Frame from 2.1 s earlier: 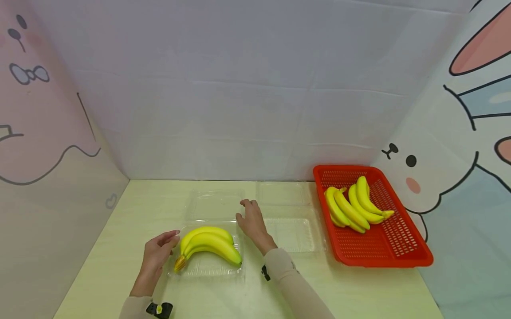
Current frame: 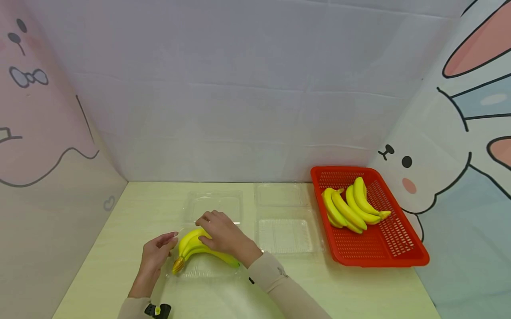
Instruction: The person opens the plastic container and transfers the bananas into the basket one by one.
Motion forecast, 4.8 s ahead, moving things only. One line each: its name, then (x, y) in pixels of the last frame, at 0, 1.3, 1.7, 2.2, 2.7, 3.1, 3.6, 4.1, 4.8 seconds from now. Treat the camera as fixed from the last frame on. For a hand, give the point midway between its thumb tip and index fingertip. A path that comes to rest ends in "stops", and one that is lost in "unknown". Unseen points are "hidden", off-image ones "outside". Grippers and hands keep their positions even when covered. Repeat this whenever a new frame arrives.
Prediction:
bunch of yellow bananas: (203, 245) (203, 245) (203, 245) (210, 241) (209, 241) (210, 241) (213, 239) (215, 240) (209, 247)
right hand: (196, 232) (176, 258) (174, 263) (171, 265) (171, 265) (172, 264) (171, 254) (174, 247) (186, 235)

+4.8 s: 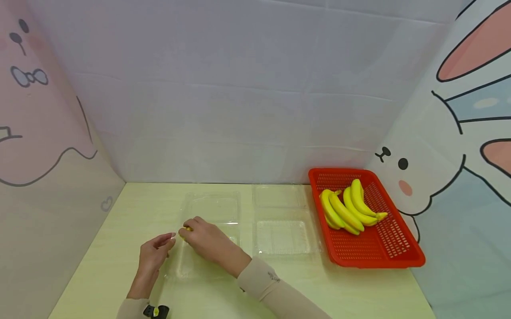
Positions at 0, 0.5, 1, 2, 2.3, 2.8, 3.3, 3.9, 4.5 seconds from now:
bunch of yellow bananas: (209, 246) (204, 251) (211, 246) (215, 240) (219, 235) (226, 230) (235, 224) (247, 219) (265, 211)
right hand: (183, 235) (191, 234) (204, 230) (223, 224) (230, 219) (245, 214) (259, 209) (274, 205) (299, 204)

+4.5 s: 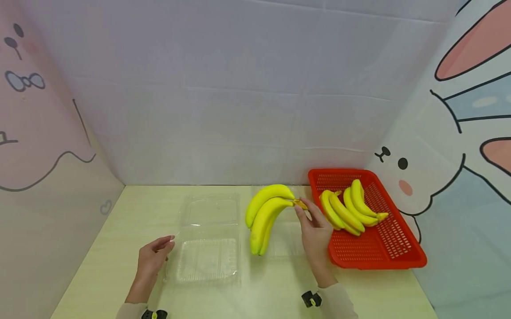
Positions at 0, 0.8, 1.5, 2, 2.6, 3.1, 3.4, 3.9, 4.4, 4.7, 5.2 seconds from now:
bunch of yellow bananas: (264, 213) (293, 207) (318, 205) (336, 207) (359, 211) (367, 221) (367, 227) (365, 232) (365, 236) stops
right hand: (298, 205) (329, 205) (354, 207) (373, 210) (398, 218) (406, 227) (403, 232) (399, 235) (398, 239) (398, 240) (399, 245)

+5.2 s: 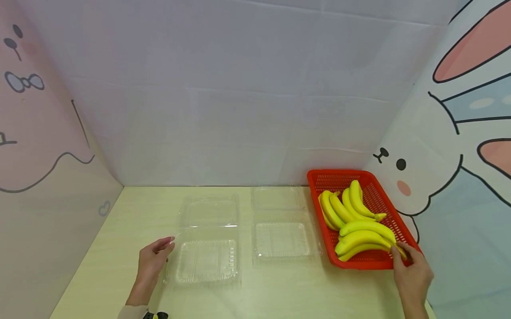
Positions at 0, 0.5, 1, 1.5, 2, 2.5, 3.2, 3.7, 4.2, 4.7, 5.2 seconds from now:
left hand: (170, 242) (171, 242) (171, 242) (171, 242) (171, 242) (171, 242) (171, 243) (171, 242) (171, 241) (172, 238) (175, 232)
right hand: (397, 245) (393, 243) (386, 239) (377, 233) (365, 231) (353, 230) (337, 232) (327, 237) stops

